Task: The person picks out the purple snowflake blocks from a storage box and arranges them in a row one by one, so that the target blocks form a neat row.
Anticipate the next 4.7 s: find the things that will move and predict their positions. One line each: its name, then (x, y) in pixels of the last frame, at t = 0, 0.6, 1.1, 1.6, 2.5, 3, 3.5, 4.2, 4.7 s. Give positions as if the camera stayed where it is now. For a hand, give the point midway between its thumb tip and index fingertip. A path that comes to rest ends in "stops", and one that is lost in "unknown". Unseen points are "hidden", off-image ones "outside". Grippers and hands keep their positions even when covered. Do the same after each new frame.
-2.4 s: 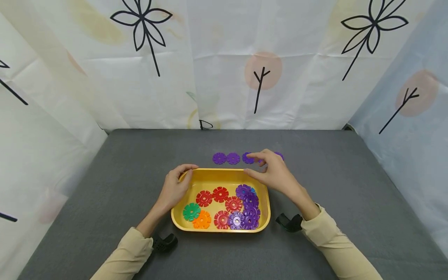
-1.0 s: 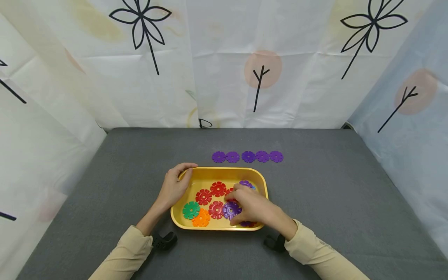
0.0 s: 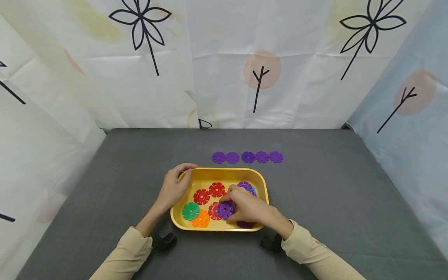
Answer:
purple snowflake block: (226, 210) (231, 190) (255, 165) (277, 155) (291, 157) stops
right hand: (220, 215) (226, 194) (251, 168) (274, 156) (290, 157) (289, 156) (270, 157) (235, 208) (238, 224)

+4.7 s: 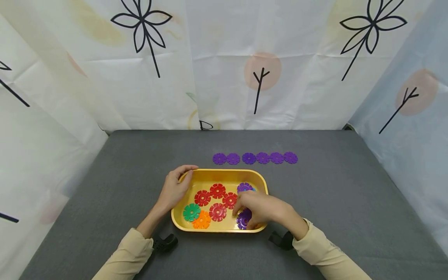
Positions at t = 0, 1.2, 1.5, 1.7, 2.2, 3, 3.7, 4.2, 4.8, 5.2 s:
purple snowflake block: (245, 220) (233, 206) (233, 200) (235, 194) (249, 176) (292, 155) (306, 159) (305, 158) (302, 158) (300, 157)
right hand: (239, 225) (226, 210) (226, 203) (229, 196) (245, 178) (289, 156) (306, 158) (305, 158) (301, 157) (299, 156)

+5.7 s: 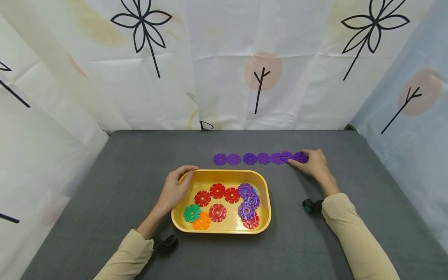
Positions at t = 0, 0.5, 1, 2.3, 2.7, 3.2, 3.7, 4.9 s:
purple snowflake block: (246, 212) (246, 212) (246, 212) (235, 208) (234, 208) (232, 204) (258, 167) (316, 158)
right hand: (296, 156) (261, 166) (234, 204) (232, 212) (229, 213) (227, 207) (256, 170) (317, 158)

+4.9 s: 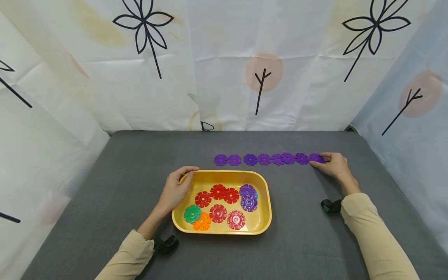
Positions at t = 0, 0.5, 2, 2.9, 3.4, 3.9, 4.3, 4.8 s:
purple snowflake block: (249, 203) (249, 203) (249, 203) (244, 202) (238, 204) (237, 205) stops
right hand: (318, 159) (317, 159) (245, 186) (236, 206) (232, 205) (231, 208) stops

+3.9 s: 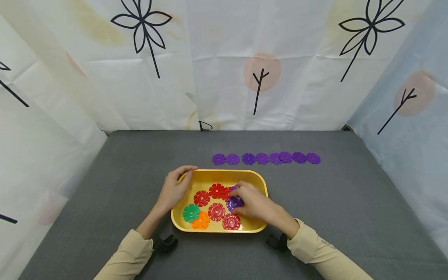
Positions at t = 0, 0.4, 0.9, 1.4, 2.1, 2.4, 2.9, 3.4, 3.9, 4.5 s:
purple snowflake block: (235, 204) (234, 204) (232, 205) (231, 203) (242, 188) (253, 176) (299, 156) (335, 158) (330, 160) (327, 158)
right hand: (229, 207) (229, 208) (228, 209) (226, 208) (238, 191) (252, 178) (298, 157) (335, 158) (333, 161) (329, 159)

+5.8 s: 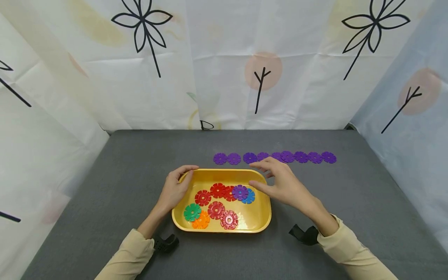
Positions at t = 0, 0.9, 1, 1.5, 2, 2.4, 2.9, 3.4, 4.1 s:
purple snowflake block: (240, 192) (239, 193) (239, 195) (238, 197) (235, 200) (235, 197) (247, 182) (276, 162) (335, 155)
right hand: (249, 177) (233, 196) (233, 197) (233, 201) (229, 204) (228, 201) (242, 184) (272, 164) (332, 155)

